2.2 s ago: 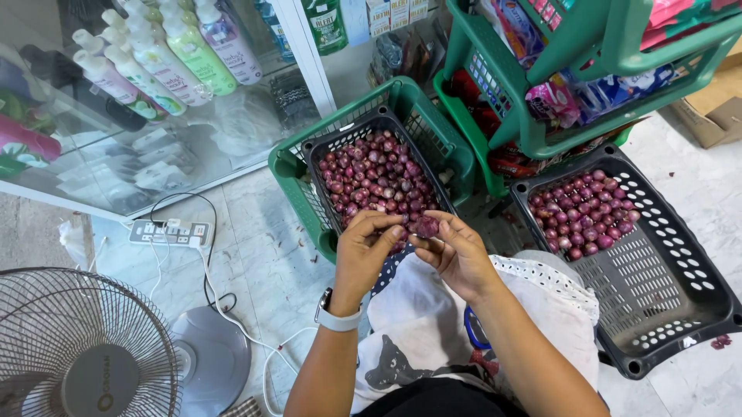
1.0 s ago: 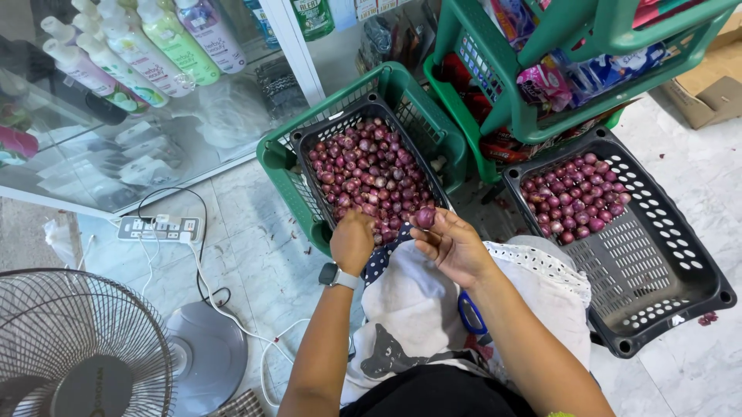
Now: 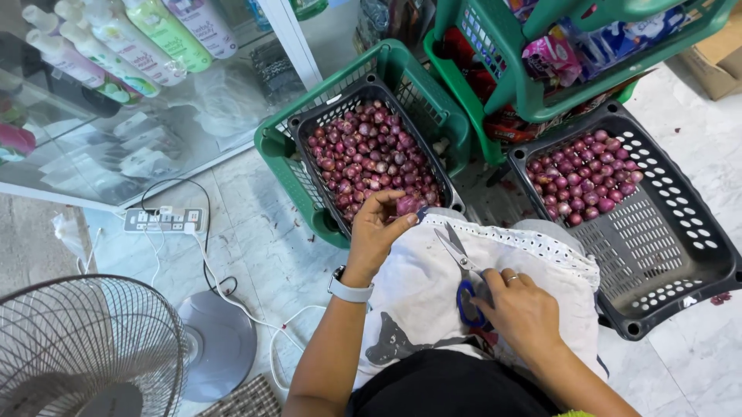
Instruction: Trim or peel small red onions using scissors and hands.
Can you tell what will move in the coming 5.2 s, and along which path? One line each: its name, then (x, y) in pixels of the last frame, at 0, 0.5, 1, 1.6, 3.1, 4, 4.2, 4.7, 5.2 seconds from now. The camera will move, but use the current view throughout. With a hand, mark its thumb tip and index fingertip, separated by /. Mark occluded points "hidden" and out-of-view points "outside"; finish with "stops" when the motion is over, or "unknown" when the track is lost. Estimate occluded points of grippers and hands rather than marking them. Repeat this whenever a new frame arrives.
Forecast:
small red onion: (407, 205) (404, 209) (395, 209) (384, 209) (421, 224) (445, 218) (442, 223) stops
blue-handled scissors: (468, 272) (475, 273) (424, 256) (413, 247) (522, 291) stops
left hand: (414, 220)/(404, 196) (398, 213)/(405, 195) (388, 212)/(397, 193) (377, 211)/(388, 192) (423, 238)/(415, 215) (374, 213)/(370, 213) (368, 224)/(365, 215) (437, 236)/(433, 217) (419, 224)/(413, 208)
right hand: (476, 299)/(493, 281) (469, 305)/(480, 259) (412, 302)/(432, 241) (406, 281)/(415, 239) (478, 270)/(470, 244) (458, 222)/(448, 202) (454, 230)/(447, 206) (451, 225)/(442, 221) (452, 220)/(436, 216)

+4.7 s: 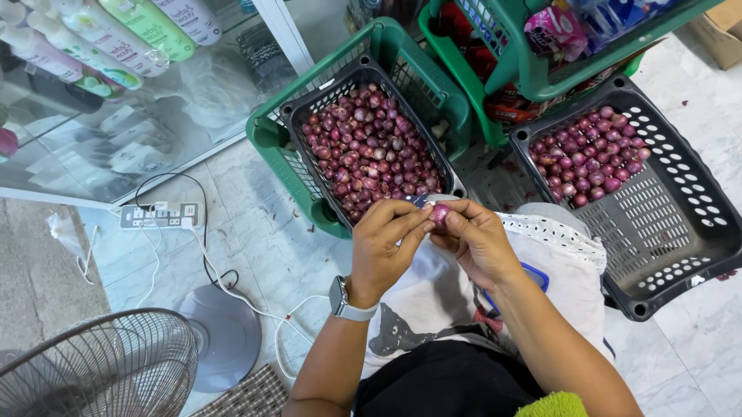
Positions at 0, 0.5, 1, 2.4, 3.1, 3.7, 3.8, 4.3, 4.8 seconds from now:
small red onion: (439, 213) (434, 210) (428, 215) stops
left hand: (435, 227)/(430, 207) (415, 214)/(409, 197) (420, 224)/(421, 212) (398, 195)/(397, 198) (425, 234)/(425, 215) (373, 204)/(368, 199) (390, 212)/(387, 192) (391, 197)/(391, 199) (426, 227)/(423, 199)
right hand: (451, 213)/(440, 208) (451, 207)/(435, 203) (439, 213)/(430, 209) (436, 211)/(418, 210) (435, 213)/(428, 213) (445, 200)/(427, 207) (445, 201)/(427, 208) (439, 206)/(424, 217) (450, 212)/(430, 214)

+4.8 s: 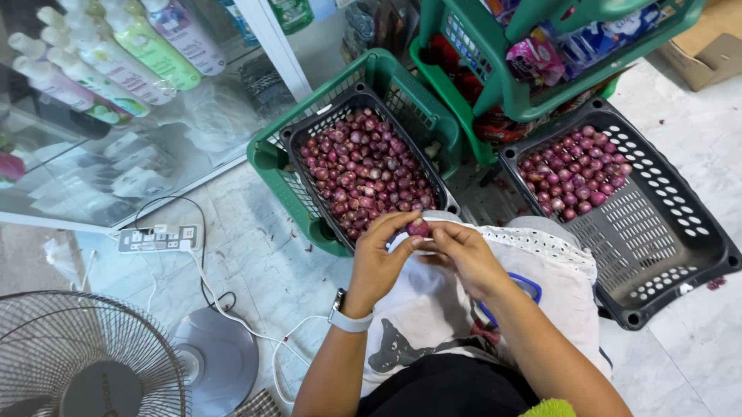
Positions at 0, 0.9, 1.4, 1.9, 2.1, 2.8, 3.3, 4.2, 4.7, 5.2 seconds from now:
small red onion: (419, 228) (399, 225) (381, 232) (378, 239) (378, 240) (382, 245) (381, 243) (375, 233) stops
blue-handled scissors: (496, 295) (445, 262) (414, 250) (409, 247) (408, 245) (413, 245) (412, 246) (408, 241) stops
left hand: (420, 240)/(416, 213) (387, 224)/(400, 208) (370, 224)/(385, 206) (369, 223)/(387, 209) (366, 222)/(385, 213) (367, 220)/(393, 213) (368, 221)/(393, 215) (361, 221)/(384, 213) (361, 225)/(374, 205) (366, 226)/(373, 203)
right hand: (442, 225)/(423, 228) (443, 301)/(451, 251) (417, 285)/(426, 236) (413, 281)/(424, 234) (418, 278)/(423, 230) (422, 276)/(424, 230) (425, 277)/(425, 235) (421, 271)/(417, 231) (420, 270)/(418, 228) (416, 268)/(419, 227)

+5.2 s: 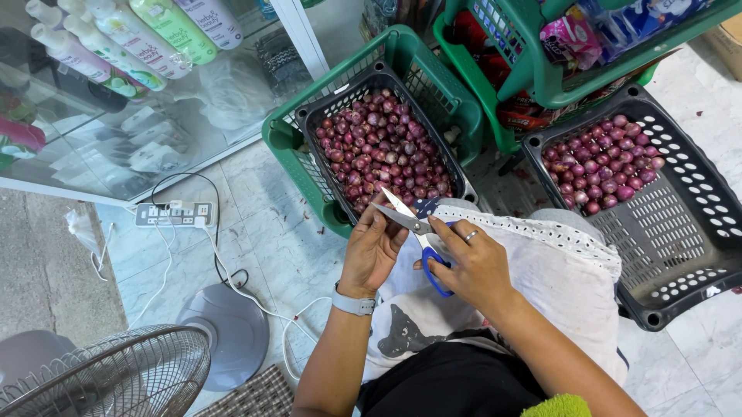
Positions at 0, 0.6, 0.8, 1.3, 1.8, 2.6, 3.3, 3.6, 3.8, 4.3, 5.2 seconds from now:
small red onion: (390, 220) (387, 218) (387, 217) (387, 216) (383, 214) (361, 203) (431, 207) (557, 217) (592, 210) (652, 197) (652, 171)
blue-handled scissors: (421, 229) (423, 229) (423, 232) (427, 234) (421, 231) (475, 232) (481, 276) stops
left hand: (378, 213)/(386, 190) (380, 216)/(383, 192) (381, 217)/(384, 194) (383, 217)/(382, 193) (382, 217)/(378, 193) (371, 207)/(368, 190) (457, 205)/(456, 201) (594, 225)/(612, 206) (654, 220)/(695, 196) (656, 195)/(665, 184) (642, 177)/(659, 164)
right hand: (427, 259)/(433, 217) (423, 267)/(437, 217) (422, 270)/(432, 220) (431, 266)/(436, 226) (420, 267)/(435, 219) (484, 257)/(492, 223) (530, 265)/(531, 250) (584, 232)/(577, 212) (628, 220)/(629, 207) (670, 201)/(673, 195) (664, 174)/(668, 173)

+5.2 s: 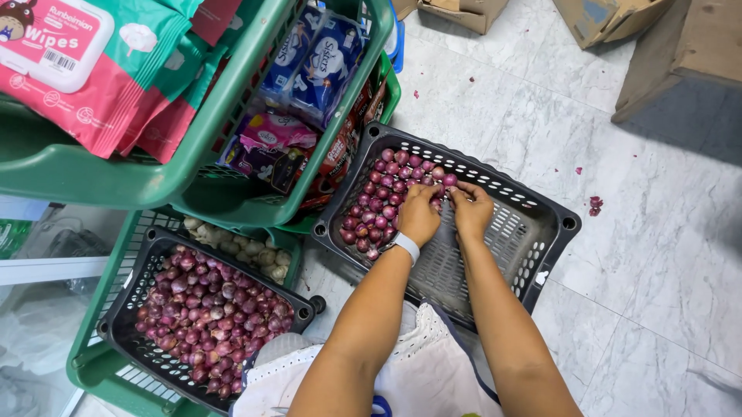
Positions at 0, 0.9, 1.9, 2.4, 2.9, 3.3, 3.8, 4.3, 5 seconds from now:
small red onion: hidden hidden hidden hidden hidden hidden hidden (214, 359) outside
left hand: (433, 207)/(438, 188) (435, 215)/(438, 198) (426, 208)/(434, 192) (209, 326)/(207, 307) (232, 396)/(242, 372) (228, 338)/(228, 321) (239, 337)/(219, 319) (222, 366)/(209, 345) outside/(197, 416)
right hand: (452, 187)/(456, 183) (476, 181)/(462, 183) (476, 175)/(461, 176) (380, 246)/(372, 224) (395, 344)/(382, 304) (355, 354)/(345, 315) (358, 308)/(369, 294) (262, 395)/(253, 379) (211, 399)/(212, 400)

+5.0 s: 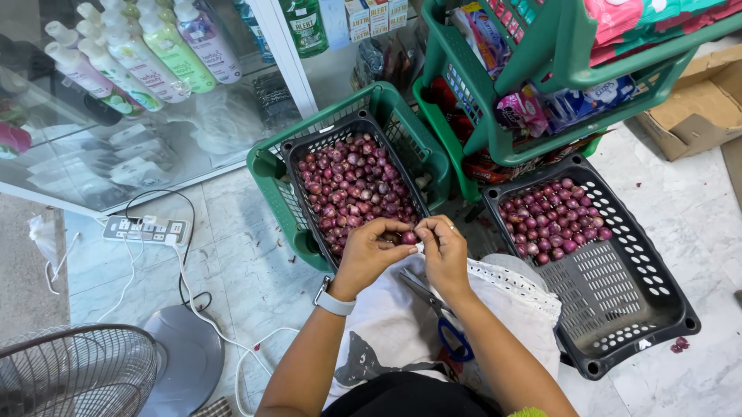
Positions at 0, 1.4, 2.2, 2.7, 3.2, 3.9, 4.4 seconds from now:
small red onion: (409, 237) (398, 232) (391, 230) (389, 221) (371, 223) (365, 228) (370, 229)
left hand: (410, 249)/(408, 229) (388, 243)/(387, 219) (388, 237)/(391, 216) (388, 230)/(390, 213) (361, 225)/(369, 214) (356, 224)/(360, 212) (373, 236)/(359, 211)
right hand: (420, 227)/(418, 229) (410, 230)/(394, 226) (405, 227)/(396, 230) (397, 216)/(391, 222) (380, 225)/(381, 213) (383, 224)/(383, 221) (379, 228)/(376, 221)

